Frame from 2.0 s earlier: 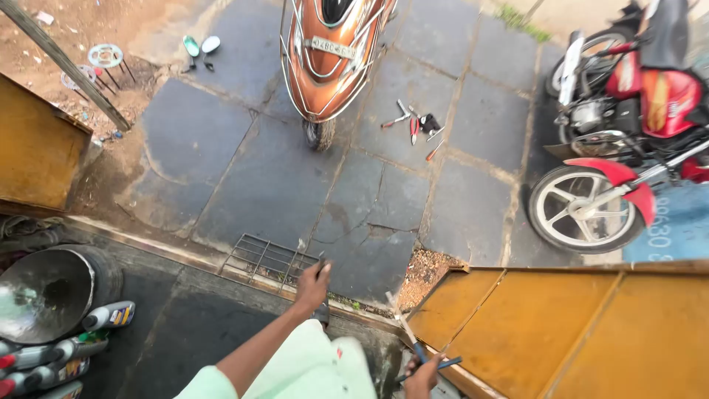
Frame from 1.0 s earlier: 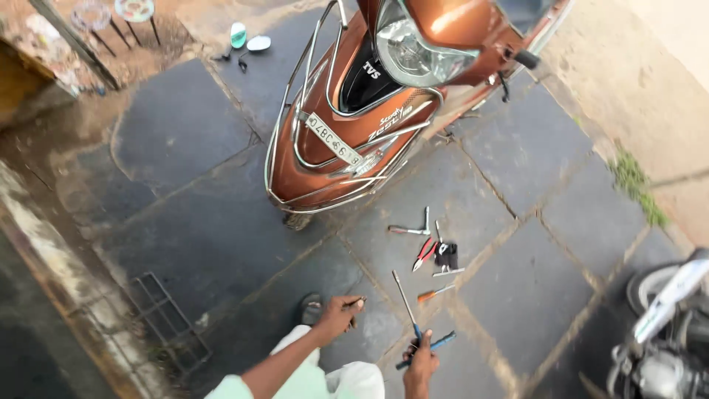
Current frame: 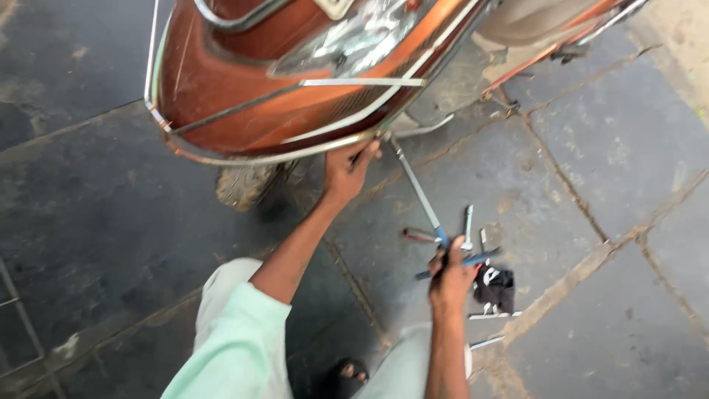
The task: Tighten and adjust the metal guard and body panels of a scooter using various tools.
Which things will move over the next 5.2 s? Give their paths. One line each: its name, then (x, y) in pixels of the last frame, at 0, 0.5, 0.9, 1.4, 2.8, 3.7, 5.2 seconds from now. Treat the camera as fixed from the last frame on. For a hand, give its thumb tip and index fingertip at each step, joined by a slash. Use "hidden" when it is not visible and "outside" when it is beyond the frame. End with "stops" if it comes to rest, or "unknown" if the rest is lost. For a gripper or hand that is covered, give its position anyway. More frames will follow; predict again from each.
blue T-handle socket wrench: (436, 226) (462, 281) (449, 280) (448, 266) (451, 267) (443, 276) (442, 255)
left hand: (375, 143)/(375, 135) (372, 150)/(373, 134) (372, 149)/(377, 132) (372, 145)/(373, 131) (365, 154)/(377, 137) (367, 151)/(377, 142) (341, 131)/(373, 140)
right hand: (461, 239)/(447, 246) (490, 287)/(479, 279) (490, 281)/(473, 272) (503, 274)/(484, 268) (492, 266)/(479, 269) (480, 264)/(491, 265) (521, 271)/(511, 264)

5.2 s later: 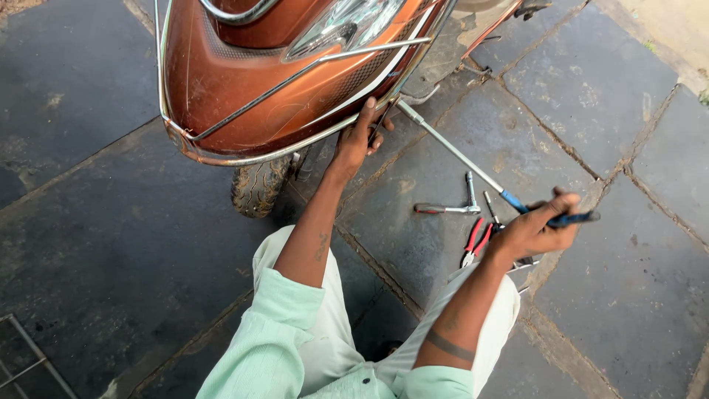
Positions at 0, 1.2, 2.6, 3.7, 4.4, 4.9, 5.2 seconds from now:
blue T-handle socket wrench: (496, 188) (502, 190) (415, 210) (421, 231) stops
small steel spanner: (376, 126) (378, 122) hidden (403, 115) (447, 225) stops
orange-handled screwdriver: (523, 290) (523, 290) (523, 290) (523, 290) (523, 290) (533, 215) (539, 167)
left hand: (369, 102)/(392, 110) (369, 98)/(390, 105) (384, 106)/(396, 119) (377, 111)/(389, 126) (478, 246)/(476, 239) (506, 272)/(505, 263) (514, 161)/(510, 158)
right hand: (562, 197)/(548, 196) (595, 210)/(553, 213) (452, 195)/(428, 208) (491, 171)/(498, 165) (444, 173)/(441, 163) (513, 175)/(514, 168) (537, 181)/(532, 171)

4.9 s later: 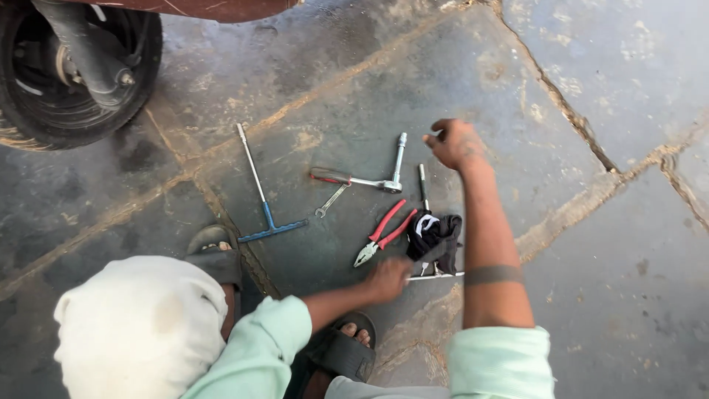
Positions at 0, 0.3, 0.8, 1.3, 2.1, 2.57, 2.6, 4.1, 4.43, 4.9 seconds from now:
orange-handled screwdriver: (392, 202) (412, 123) (317, 66) (288, 88) (370, 72) (371, 89) (368, 92) (322, 38) stops
left hand: (408, 277)/(412, 265) (430, 117)/(428, 113) (348, 18)/(356, 19) outside (390, 82)/(395, 77) (389, 105)/(391, 96) (387, 107)/(389, 98) (331, 16)/(333, 15) (327, 18)/(327, 14) (322, 17)/(322, 16)
right hand: (425, 139)/(435, 130) (437, 150)/(445, 135) (358, 110)/(357, 108) (325, 116)/(333, 107) (404, 107)/(409, 78) (406, 122)/(412, 115) (405, 122)/(411, 115) (356, 71)/(352, 74) (354, 70)/(350, 77) (349, 73)/(353, 78)

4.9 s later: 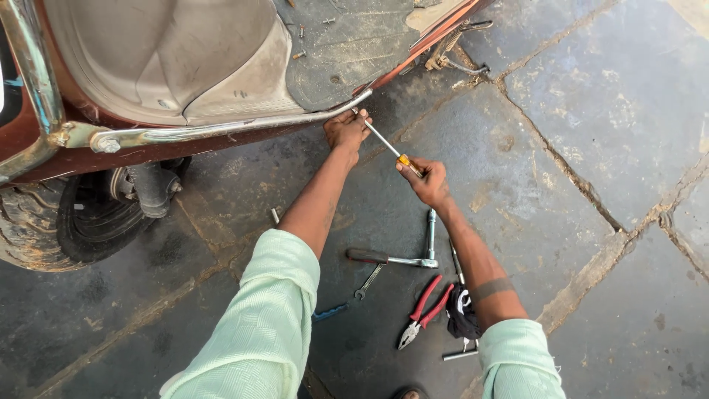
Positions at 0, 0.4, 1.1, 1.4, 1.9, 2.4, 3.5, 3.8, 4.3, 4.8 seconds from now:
left hand: (365, 113)/(364, 112) (363, 112)/(362, 111) (352, 121)/(351, 109) (350, 120)/(351, 108) (344, 112)/(351, 107) (344, 110)/(350, 103) (346, 109)/(355, 105) (345, 109)/(355, 107) (348, 109)/(355, 107) (362, 115)/(366, 108)
right hand: (397, 167)/(397, 168) (424, 150)/(400, 165) (411, 160)/(396, 169) (404, 163)/(412, 152) (402, 159)/(409, 146) (404, 164)/(402, 158) (407, 165)/(405, 161) (397, 172)/(401, 161) (402, 170)/(406, 162) (414, 162)/(406, 175)

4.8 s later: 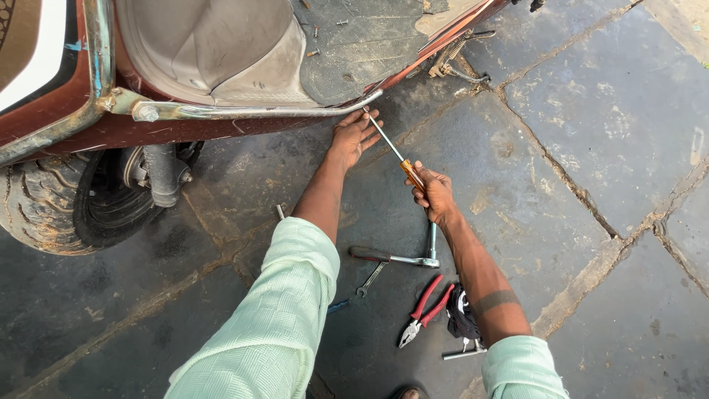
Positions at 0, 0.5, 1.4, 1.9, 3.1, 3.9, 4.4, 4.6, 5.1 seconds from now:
right hand: (417, 163)/(408, 175) (411, 166)/(413, 160) (413, 165)/(411, 163) (421, 160)/(408, 172) (425, 161)/(407, 171) (421, 165)/(413, 169) (416, 169)/(420, 159) (415, 157)/(402, 164) (415, 167)/(408, 174)

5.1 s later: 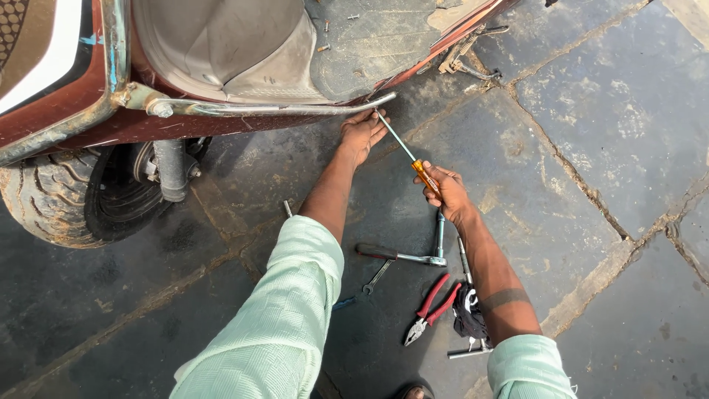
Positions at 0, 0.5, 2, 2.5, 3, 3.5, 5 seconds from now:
right hand: (425, 164)/(418, 171) (429, 160)/(416, 172) (431, 163)/(428, 158) (432, 161)/(424, 167) (441, 155)/(423, 166) (432, 159)/(425, 164) (432, 157)/(422, 161)

